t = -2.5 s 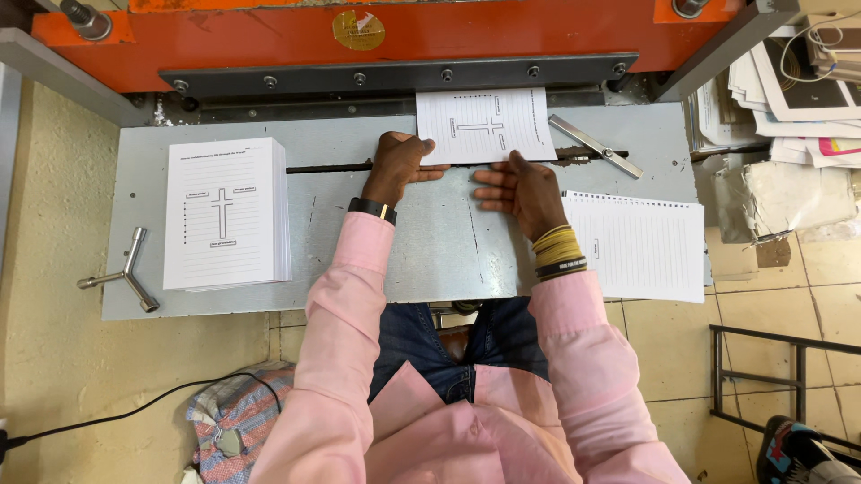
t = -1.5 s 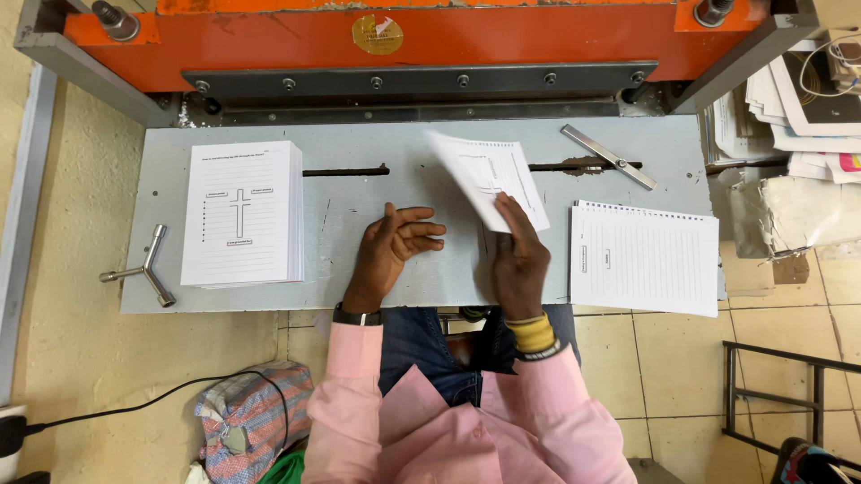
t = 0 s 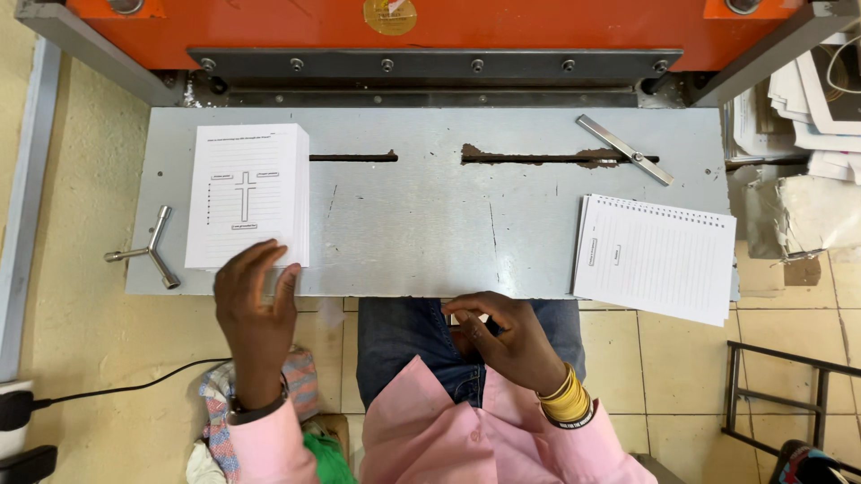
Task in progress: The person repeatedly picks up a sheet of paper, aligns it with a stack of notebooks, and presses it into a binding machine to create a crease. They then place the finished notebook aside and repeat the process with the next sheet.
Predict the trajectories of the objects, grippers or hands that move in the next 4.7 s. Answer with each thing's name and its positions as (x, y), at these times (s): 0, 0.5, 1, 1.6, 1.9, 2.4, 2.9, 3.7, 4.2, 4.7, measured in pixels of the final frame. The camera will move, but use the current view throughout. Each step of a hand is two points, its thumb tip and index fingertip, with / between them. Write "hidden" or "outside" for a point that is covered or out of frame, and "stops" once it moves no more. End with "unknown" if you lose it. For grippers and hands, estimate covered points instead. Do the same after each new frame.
left hand: (296, 264)/(282, 249) (290, 223)/(268, 227) (246, 216)/(258, 216) (247, 218)/(244, 216) (250, 218)/(247, 218) (244, 219)/(245, 220) (257, 208)/(257, 213) (287, 261)/(278, 247) (271, 246)/(277, 246) (274, 252)/(274, 252)
right hand: (460, 315)/(445, 306) (455, 308)/(441, 302) (461, 278)/(446, 275) (474, 258)/(464, 253) stops

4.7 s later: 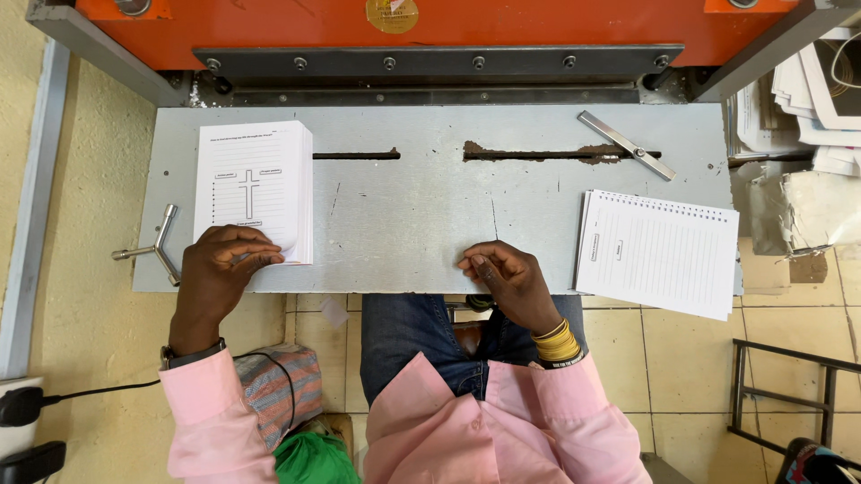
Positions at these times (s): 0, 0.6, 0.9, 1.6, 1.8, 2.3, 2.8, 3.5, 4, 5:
bundle of printed sheets: (248, 192) (247, 166) (469, 271) (455, 294) (438, 303) (485, 244) (486, 242) (504, 272) (530, 246) (529, 268)
left hand: (278, 251)/(277, 252) (207, 223)/(209, 226) (433, 323)/(453, 317) (404, 313)/(410, 302) (375, 302)/(389, 306) (436, 244)/(433, 235) (436, 239)/(435, 239) (445, 292)/(450, 254) (470, 239)/(487, 229) (465, 249)/(498, 242)
right hand: (475, 258)/(464, 255) (474, 268)/(462, 267) (492, 309)/(484, 358) (451, 337)/(486, 361) (527, 303)/(503, 311) (546, 254)/(542, 239) (535, 258)/(524, 253) (545, 266)/(528, 268) (547, 255)/(532, 260) (629, 299)/(558, 261)

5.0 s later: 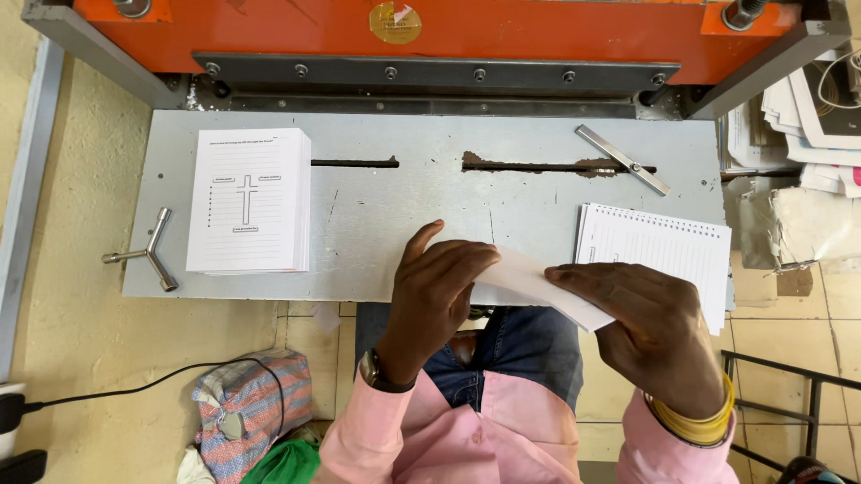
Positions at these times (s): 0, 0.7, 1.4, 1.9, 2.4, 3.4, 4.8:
bundle of printed sheets: (527, 284) (517, 260) (500, 243) (497, 256) (506, 187) (514, 134) (512, 131)
left hand: (463, 262)/(496, 256) (437, 251)/(451, 244) (435, 237)/(442, 237) (419, 267)/(426, 277) (429, 199)/(430, 222) (460, 145)/(453, 148) (458, 139)/(450, 143)
right hand: (626, 317)/(557, 277) (580, 264)/(579, 267) (547, 266)/(544, 277) (549, 284)/(546, 298) (569, 208)/(559, 210) (544, 170)/(527, 175) (541, 164)/(521, 168)

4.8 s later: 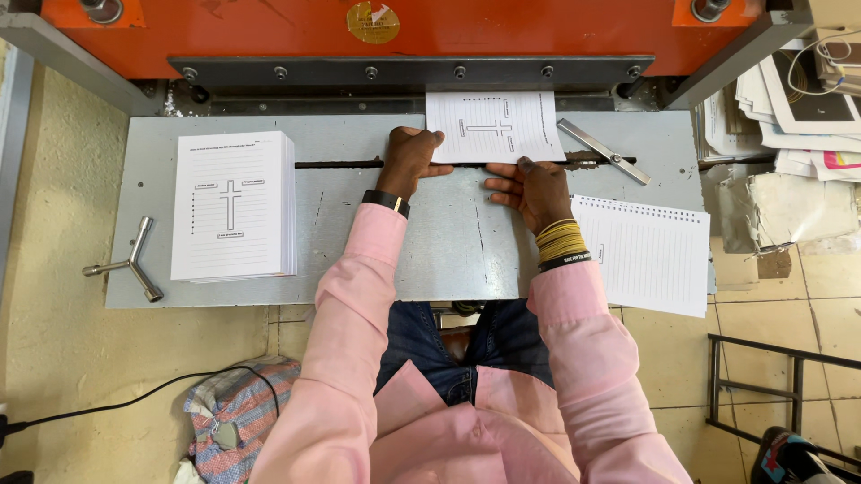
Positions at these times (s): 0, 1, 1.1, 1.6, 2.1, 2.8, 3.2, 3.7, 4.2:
bundle of printed sheets: (492, 126) (492, 127) (492, 127) (494, 127) (493, 128) (493, 127) (489, 134) (477, 154) (555, 175)
left hand: (440, 136)/(432, 141) (441, 136)/(431, 140) (441, 136)/(430, 140) (439, 135)/(430, 138) (440, 136)/(431, 139) (440, 135)/(432, 138) (439, 148)/(432, 150) (429, 169)/(436, 171) (388, 201)/(415, 205)
right hand: (522, 159)/(503, 163) (522, 159)/(502, 164) (521, 158)/(502, 164) (523, 158)/(499, 164) (522, 158)/(500, 164) (523, 158)/(499, 163) (510, 168)/(502, 177) (475, 219)/(469, 197) (573, 240)/(575, 222)

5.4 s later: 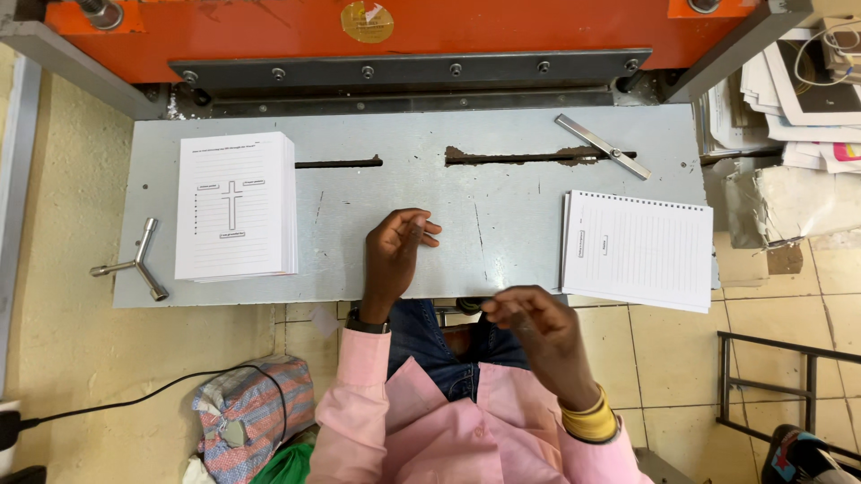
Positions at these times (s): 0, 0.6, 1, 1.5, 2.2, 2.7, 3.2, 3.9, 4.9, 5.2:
bundle of printed sheets: (230, 206) (230, 206) (230, 206) (230, 206) (230, 203) (231, 186) (557, 108) (469, 244) (478, 248) (489, 247)
left hand: (420, 219)/(430, 216) (398, 284)/(397, 240) (405, 255)/(405, 241) (398, 248)/(400, 242) (400, 249)/(401, 242) (388, 252)/(392, 244) (393, 246)/(399, 243) (405, 244)/(416, 248) (424, 248)/(416, 233) (465, 261)/(453, 215)
right hand: (507, 309)/(495, 300) (250, 288)/(244, 267) (274, 268)/(260, 257) (274, 265)/(256, 255) (271, 267)/(256, 257) (275, 191)/(268, 199) (540, 171)/(524, 174) (433, 286)/(447, 259) (530, 255)/(535, 231) (533, 257)/(524, 251)

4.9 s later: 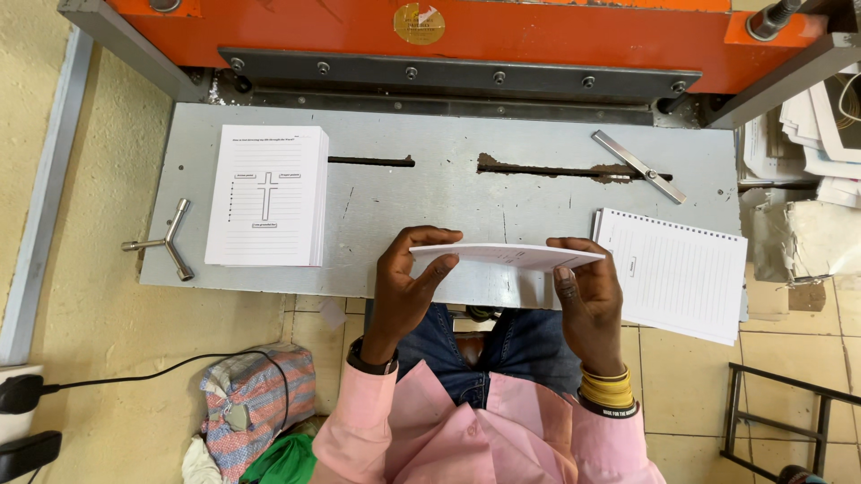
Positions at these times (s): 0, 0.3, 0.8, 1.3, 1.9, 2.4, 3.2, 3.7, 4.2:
bundle of printed sheets: (507, 257) (516, 256) (561, 246) (526, 239) (523, 229) (551, 266) (518, 243) stops
left hand: (456, 252)/(449, 236) (499, 270)/(493, 223) (504, 242)/(516, 240) (476, 235)/(483, 225) (470, 238)/(476, 240) (480, 250)/(498, 247) (452, 237)/(462, 230) (451, 242)/(455, 240) (454, 239)/(457, 239)
right hand: (560, 268)/(566, 244) (561, 270)/(552, 263) (585, 267)/(578, 235) (540, 253)/(531, 262) (530, 257)/(526, 259) (646, 307)/(574, 257) (573, 258)/(568, 254) (564, 266)/(565, 287) (557, 257)/(558, 284)

